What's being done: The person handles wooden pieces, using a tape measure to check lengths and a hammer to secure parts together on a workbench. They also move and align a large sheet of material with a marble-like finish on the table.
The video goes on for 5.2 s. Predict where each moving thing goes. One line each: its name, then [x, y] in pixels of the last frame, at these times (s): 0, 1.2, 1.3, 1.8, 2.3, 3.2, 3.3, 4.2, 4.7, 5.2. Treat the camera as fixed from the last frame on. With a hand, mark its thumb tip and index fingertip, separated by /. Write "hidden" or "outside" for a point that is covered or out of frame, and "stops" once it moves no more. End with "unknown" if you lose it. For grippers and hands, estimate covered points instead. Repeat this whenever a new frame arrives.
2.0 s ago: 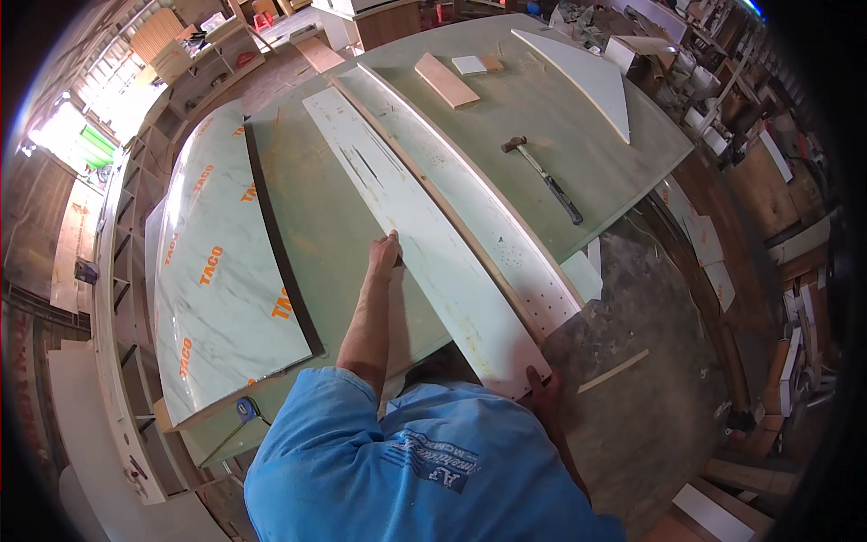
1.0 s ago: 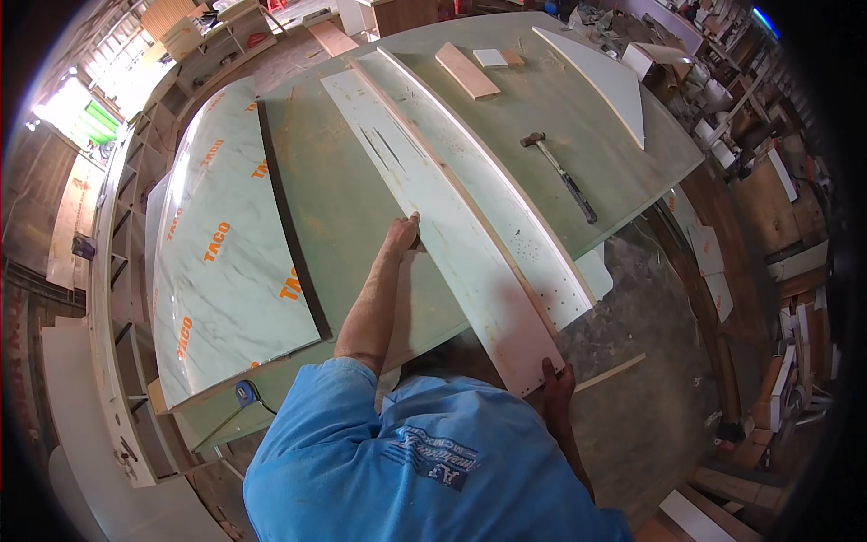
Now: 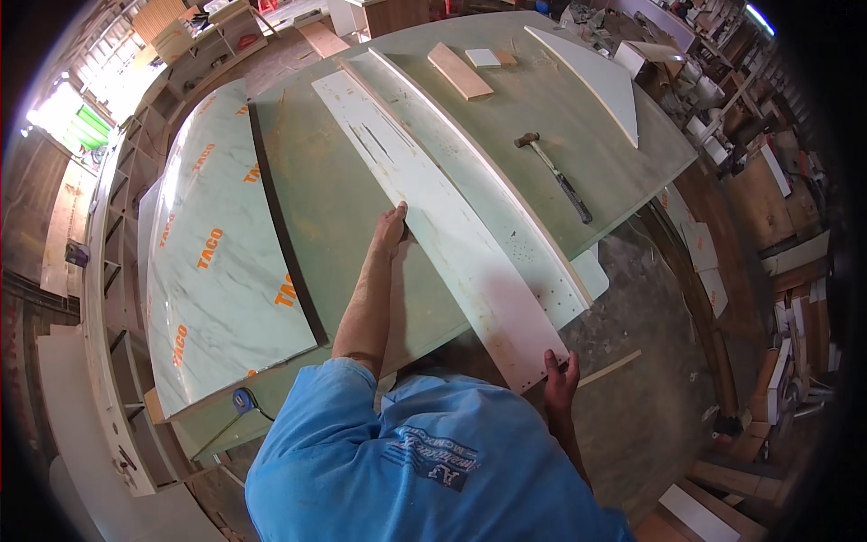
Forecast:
long white board: [433, 214] [432, 224] [432, 226] [433, 226] [436, 225] [466, 222] [470, 216] [449, 206] [451, 226] [451, 232]
left hand: [404, 204]/[414, 213] [411, 237]/[395, 246] [411, 240]/[396, 250] [416, 241]/[402, 247] [406, 228]/[404, 237] [408, 316]/[419, 328] [389, 368]/[400, 380] [284, 414]/[289, 397] [399, 289]/[404, 302] [419, 246]/[423, 253]
right hand: [552, 353]/[560, 351] [524, 365]/[534, 364] [526, 365]/[532, 362] [526, 366]/[535, 356] [535, 367]/[540, 359] [591, 338]/[585, 329] [607, 324]/[600, 315] [596, 330]/[593, 326] [571, 346]/[570, 344] [561, 360]/[559, 356]

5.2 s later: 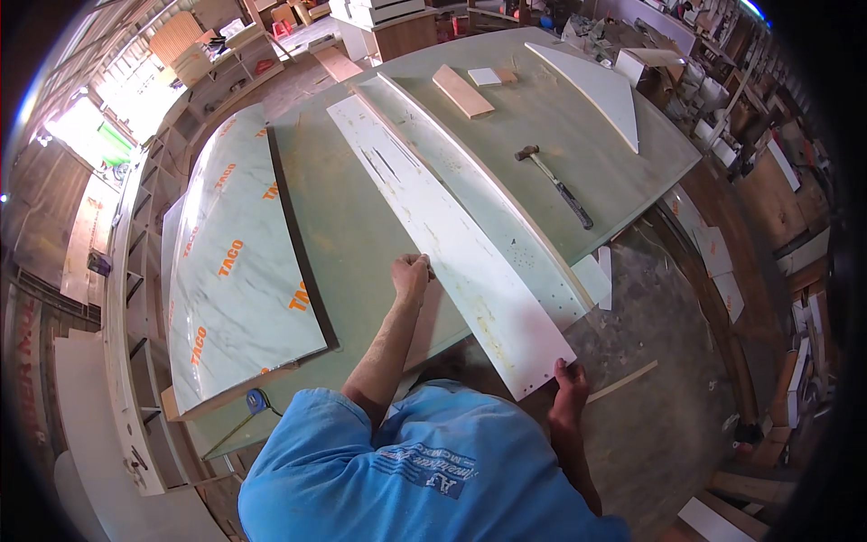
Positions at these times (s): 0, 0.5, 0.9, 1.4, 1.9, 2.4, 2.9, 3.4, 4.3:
right hand: [561, 361]/[560, 358] [554, 361]/[555, 356] [549, 360]/[548, 358] [546, 359]/[547, 357] [543, 356]/[540, 361] [543, 360]/[542, 366] [540, 355]/[538, 361] [534, 348]/[533, 353] [545, 357]/[544, 362]

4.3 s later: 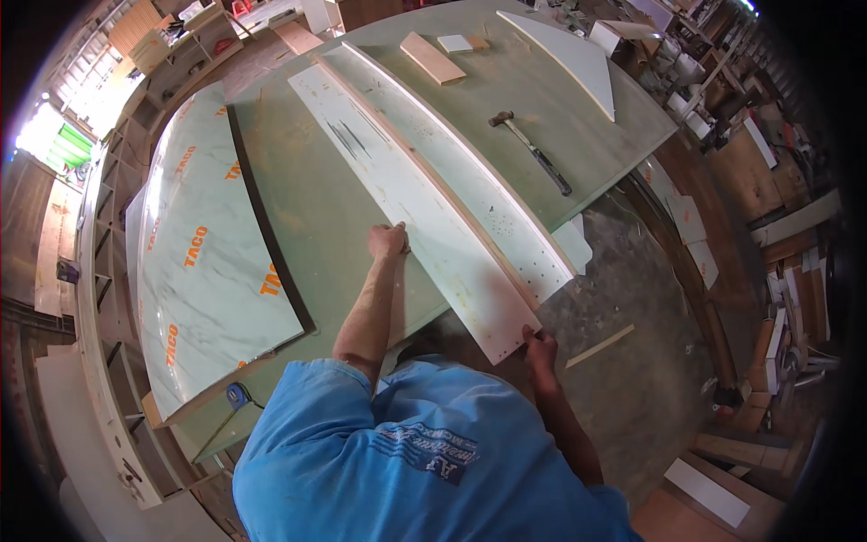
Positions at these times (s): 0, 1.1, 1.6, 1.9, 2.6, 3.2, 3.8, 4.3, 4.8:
long white board: [420, 210] [193, 494] stops
large marble-pattern laminate sheet: [206, 244] [206, 244] [195, 246] [188, 256] [212, 303] [344, 376] [411, 406] [409, 389] [399, 411]
L-shaped wooden frame: [152, 409] [152, 409] [152, 409] [152, 409] [152, 409] [152, 409] [152, 409] [189, 389] [187, 389]
left hand: [404, 224]/[403, 238] [245, 357]/[261, 363] [211, 358]/[223, 364] [170, 391]/[183, 393] [239, 479]/[258, 478] [252, 471]/[274, 466] [219, 407]/[197, 393] [204, 402]/[176, 366] [197, 415]/[170, 385]
right hand: [525, 326]/[525, 330] [498, 378]/[504, 386] [386, 404]/[391, 407] [290, 357]/[294, 359] [300, 404]/[312, 379] [502, 526]/[502, 501] outside/[608, 540] outside/[631, 541] outside

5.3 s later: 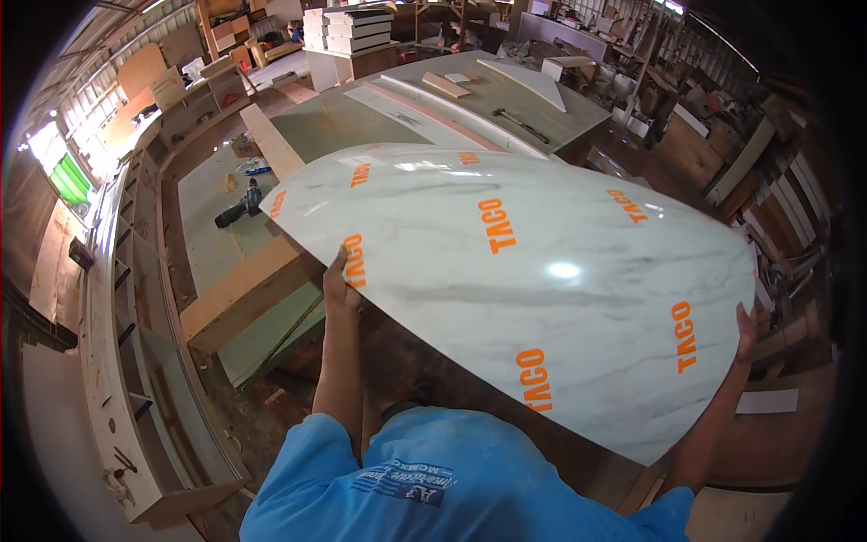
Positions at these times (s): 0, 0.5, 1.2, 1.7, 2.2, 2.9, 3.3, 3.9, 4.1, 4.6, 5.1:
large marble-pattern laminate sheet: [508, 257] [539, 270] [536, 297] [542, 273] [523, 254] [510, 233] [491, 220] [466, 209] [463, 209] [453, 203] [434, 193]
left hand: [342, 243]/[357, 239] [409, 264]/[419, 260] [413, 270]/[404, 273] [418, 251]/[413, 252] [421, 242]/[411, 243] [399, 220]/[395, 220] [389, 208]/[387, 210] [364, 202]/[362, 208] [362, 205]/[361, 212] [349, 201]/[350, 205] [339, 194]/[341, 195]
right hand: [741, 307]/[741, 290] [717, 368]/[716, 355] [678, 408]/[688, 395] [699, 377]/[696, 363] [705, 368]/[703, 358] [698, 351]/[695, 343] [686, 338]/[682, 330] [659, 319]/[660, 314] [656, 324]/[658, 320] [631, 304]/[642, 301] [597, 296]/[611, 296]

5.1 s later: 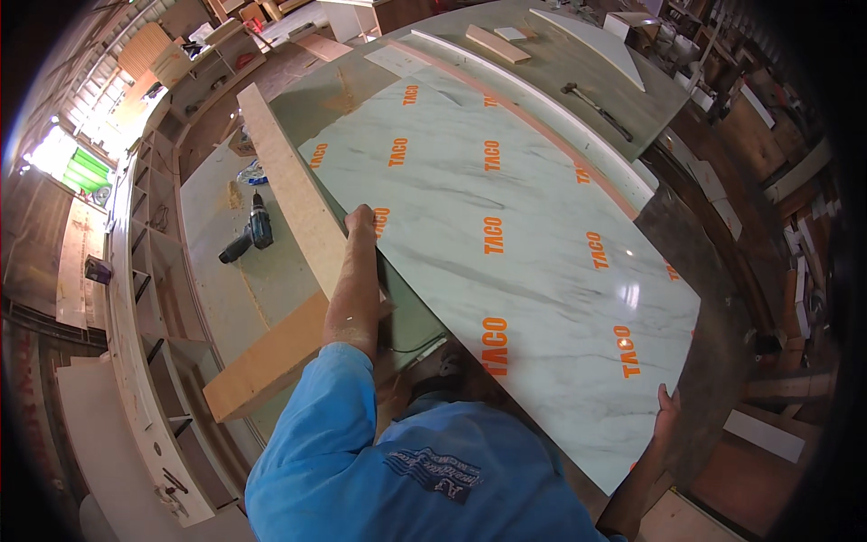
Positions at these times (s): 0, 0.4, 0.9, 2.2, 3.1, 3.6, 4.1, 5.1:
large marble-pattern laminate sheet: [494, 230] [462, 202] [456, 189] [432, 174] [409, 160] [406, 140] [383, 119] [364, 105]
left hand: [368, 213]/[372, 214] [351, 195]/[353, 198] [348, 176]/[352, 187] [420, 264]/[406, 251] [297, 192]/[276, 189] [411, 263]/[426, 287] [381, 230]/[378, 245] [324, 169]/[321, 182]
right hand: [661, 385]/[674, 376] [637, 356]/[650, 351] [621, 333]/[635, 339] [588, 302]/[599, 307] [556, 280]/[568, 287] [522, 242]/[535, 244] [490, 202]/[494, 213] [426, 142]/[424, 151]

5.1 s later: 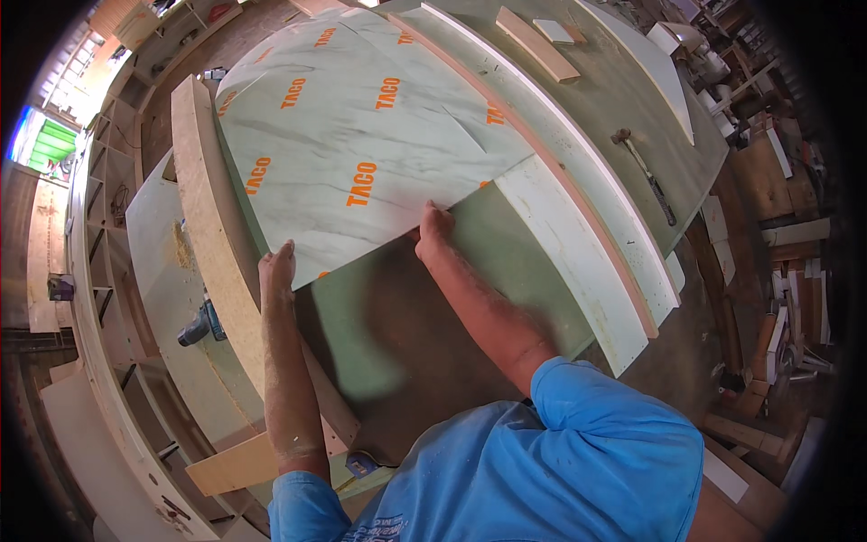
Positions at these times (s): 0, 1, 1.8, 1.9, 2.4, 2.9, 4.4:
large marble-pattern laminate sheet: [345, 135] [339, 121] [311, 126] [312, 130] [299, 126] [306, 124] [348, 192]
narrow laminate offcut strip: [454, 88] [454, 88] [406, 59] [401, 59] [407, 61] [468, 17] [673, 150]
left hand: [289, 240]/[287, 256] [260, 217]/[260, 232] [236, 239]/[235, 255] [241, 243]/[240, 258] [240, 237]/[241, 253] [226, 238]/[239, 241] [332, 345]/[317, 354]
right hand: [431, 200]/[425, 205] [451, 186]/[447, 194] [432, 87]/[431, 72] [423, 92]/[424, 71] [429, 65]/[428, 52] [521, 16]/[520, 13] [692, 165]/[685, 163]

